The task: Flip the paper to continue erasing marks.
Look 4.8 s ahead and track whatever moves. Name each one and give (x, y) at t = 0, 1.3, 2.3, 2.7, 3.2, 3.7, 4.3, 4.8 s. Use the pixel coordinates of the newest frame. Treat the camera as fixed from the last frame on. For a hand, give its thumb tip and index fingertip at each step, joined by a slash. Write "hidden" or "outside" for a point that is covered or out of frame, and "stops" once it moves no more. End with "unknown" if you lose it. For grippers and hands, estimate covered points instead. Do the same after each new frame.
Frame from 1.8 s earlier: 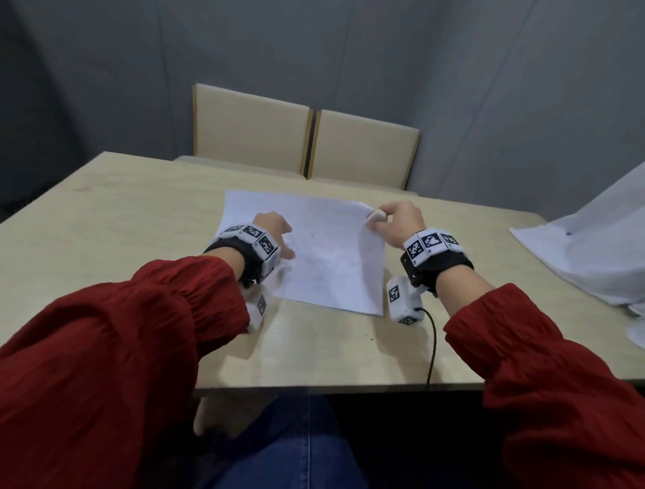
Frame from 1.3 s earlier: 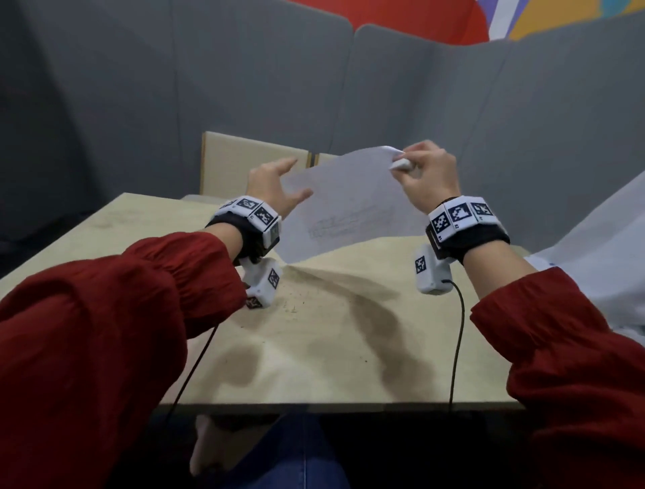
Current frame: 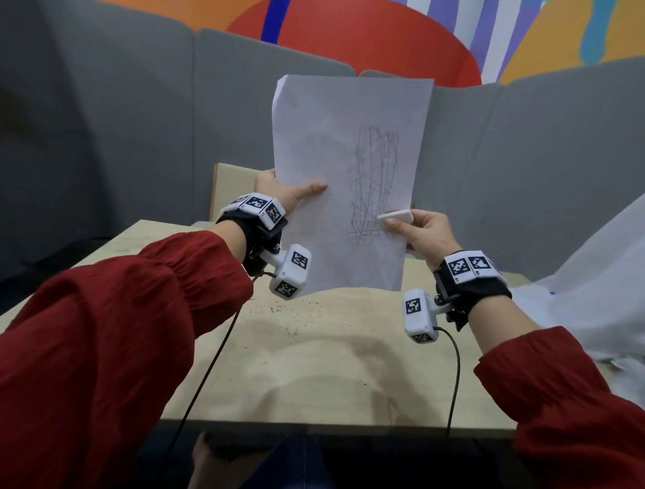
white paper sheet with pencil marks: (348, 184) (298, 284) (260, 326) stops
white eraser: (396, 217) hidden hidden (290, 326) (285, 330) (285, 332) (288, 327) (293, 342)
left hand: (323, 180)/(305, 174) (265, 270)/(261, 259) (264, 341)/(257, 314) (280, 367)/(275, 314) (280, 370)/(277, 314) (281, 371)/(274, 315) (280, 370)/(284, 319) (277, 368)/(284, 315)
right hand: (385, 223)/(385, 219) (342, 323)/(339, 324) (311, 330)/(321, 334) (283, 328)/(295, 335) (282, 328)/(292, 333) (283, 330)/(290, 333) (284, 327)/(287, 329) (291, 344)/(295, 346)

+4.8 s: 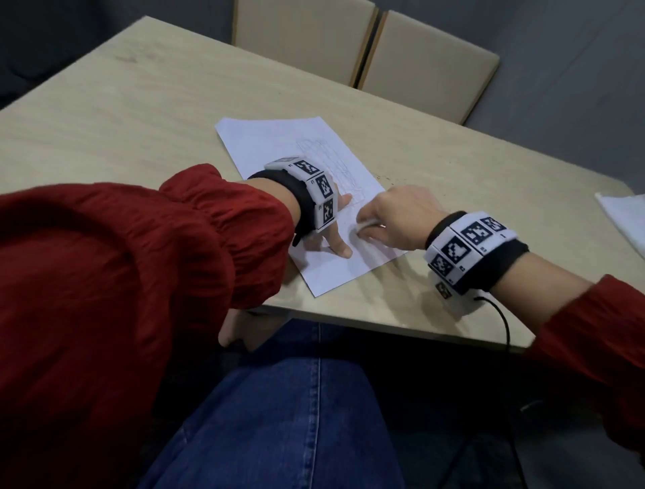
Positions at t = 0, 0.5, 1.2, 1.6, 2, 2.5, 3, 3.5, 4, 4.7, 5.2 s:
white paper sheet with pencil marks: (315, 196) (315, 196) (321, 211) (314, 209) stops
white eraser: (365, 225) (377, 221) (372, 193) (380, 170) (367, 167) (365, 184) (367, 180) (368, 174) (377, 208) (372, 185) (389, 205)
left hand: (344, 254)/(352, 188) (341, 256)/(340, 186) (328, 208)/(325, 164) (358, 231)/(352, 174) (357, 237)/(349, 171) (360, 239)/(352, 170) (364, 242)/(345, 183) (372, 244)/(346, 186) (369, 241)/(343, 183) (366, 241)/(348, 173) (367, 243)/(345, 176)
right hand: (363, 228)/(365, 230) (372, 225)/(372, 223) (371, 192)/(376, 197) (383, 173)/(373, 176) (367, 178)/(364, 170) (367, 193)/(363, 187) (368, 189)/(362, 181) (368, 183)/(362, 175) (371, 213)/(370, 207) (368, 189)/(365, 185) (381, 211)/(380, 203)

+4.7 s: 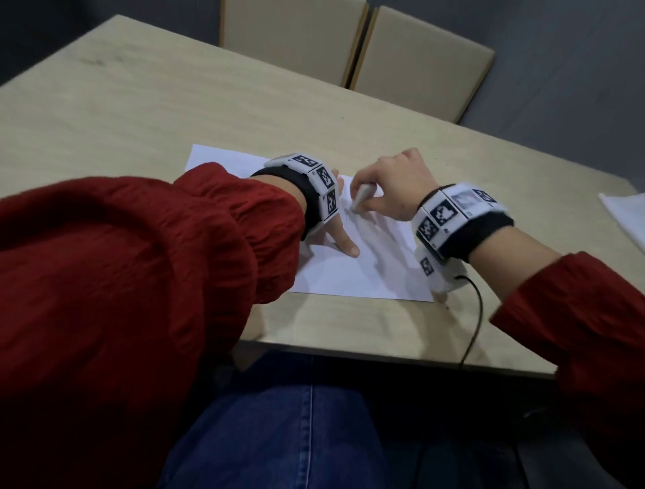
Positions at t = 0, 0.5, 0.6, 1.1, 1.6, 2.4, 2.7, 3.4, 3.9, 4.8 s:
white paper sheet with pencil marks: (300, 222) (300, 222) (300, 222) (300, 222) (315, 247) (321, 244) stops
white eraser: (363, 195) (382, 216) (389, 222) (386, 216) (388, 186) (361, 191) (366, 202) (373, 213) (372, 212) (378, 211)
left hand: (357, 258)/(338, 180) (359, 260)/(335, 183) (359, 259)/(335, 186) (354, 254)/(336, 178) (349, 242)/(336, 183) (352, 258)/(343, 181) (353, 257)/(345, 181) (355, 260)/(333, 195) (362, 265)/(338, 193) (365, 265)/(337, 200)
right hand: (359, 199)/(355, 195) (373, 223)/(372, 214) (376, 232)/(376, 220) (380, 224)/(376, 213) (383, 202)/(379, 191) (361, 192)/(354, 192) (364, 204)/(359, 203) (369, 212)/(365, 208) (367, 213)/(364, 207) (375, 212)/(370, 212)

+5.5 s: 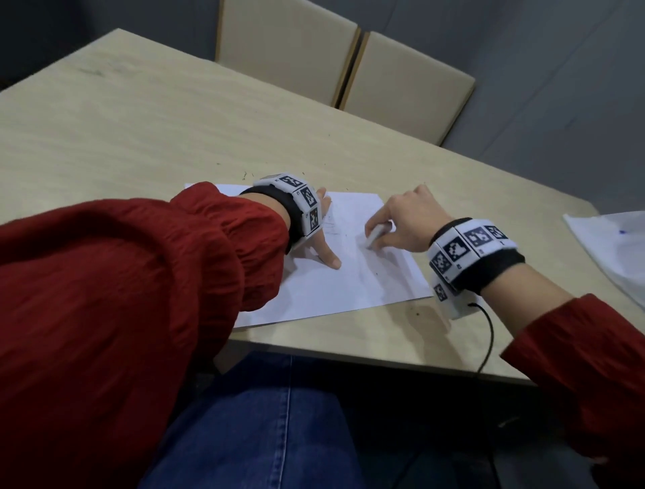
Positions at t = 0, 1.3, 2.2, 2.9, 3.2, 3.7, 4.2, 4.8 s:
white eraser: (378, 233) (341, 190) (353, 211) (346, 210) (339, 207) (333, 206) (330, 193) (346, 226)
left hand: (335, 265)/(325, 191) (335, 265)/(319, 210) (340, 274)/(316, 212) (337, 270)/(318, 190) (325, 265)/(318, 194) (325, 264)/(317, 191) (334, 270)/(313, 208) unknown
right hand: (374, 237)/(369, 235) (339, 191)/(336, 191) (352, 209)/(347, 210) (343, 215)/(339, 209) (340, 203)/(330, 203) (334, 205)/(327, 205) (333, 194)/(327, 194) (339, 227)/(337, 221)

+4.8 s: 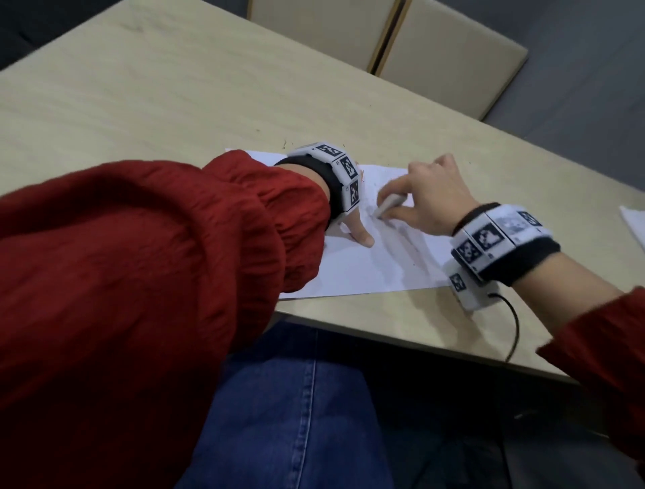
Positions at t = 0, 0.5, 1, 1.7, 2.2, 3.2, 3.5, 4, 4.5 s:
white paper sheet with pencil marks: (335, 225) (335, 225) (335, 225) (335, 225) (353, 234) (431, 108) (452, 58) outside (433, 66)
white eraser: (389, 204) (404, 216) (406, 216) (431, 233) (431, 207) (452, 157) (460, 153) (497, 123) (478, 152)
right hand: (382, 204)/(380, 198) (397, 217)/(395, 216) (404, 216)/(400, 216) (429, 242)/(423, 237) (426, 216)/(430, 204) (443, 154)/(467, 140) (457, 149)/(462, 161) (501, 112)/(499, 117) (482, 147)/(479, 156)

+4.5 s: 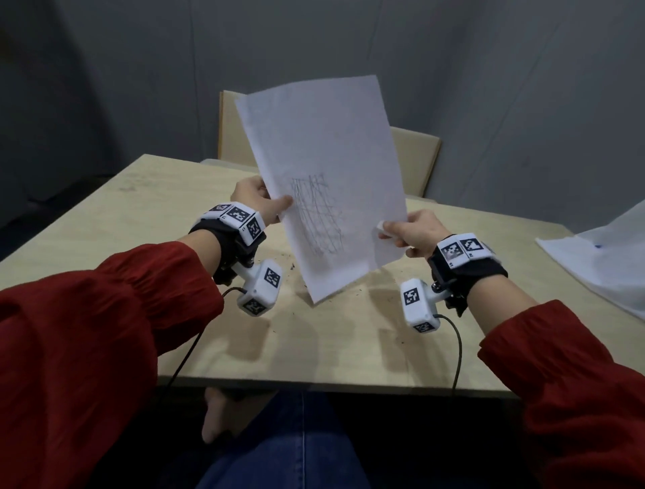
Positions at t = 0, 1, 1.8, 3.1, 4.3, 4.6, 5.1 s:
white paper sheet with pencil marks: (329, 184) (325, 257) stops
white eraser: (383, 227) (332, 230) (315, 236) (314, 231) (341, 271) (321, 234) (343, 286)
left hand: (290, 200)/(283, 192) (315, 257)/(308, 227) (316, 274)/(312, 239) (315, 278)/(312, 234) (322, 280)/(305, 235) (314, 277)/(308, 230) (323, 279)/(297, 245)
right hand: (382, 224)/(386, 229) (335, 231)/(328, 233) (319, 233)/(311, 234) (318, 225)/(311, 232) (342, 270)/(338, 273) (319, 236)/(314, 236) (341, 291)/(334, 291)

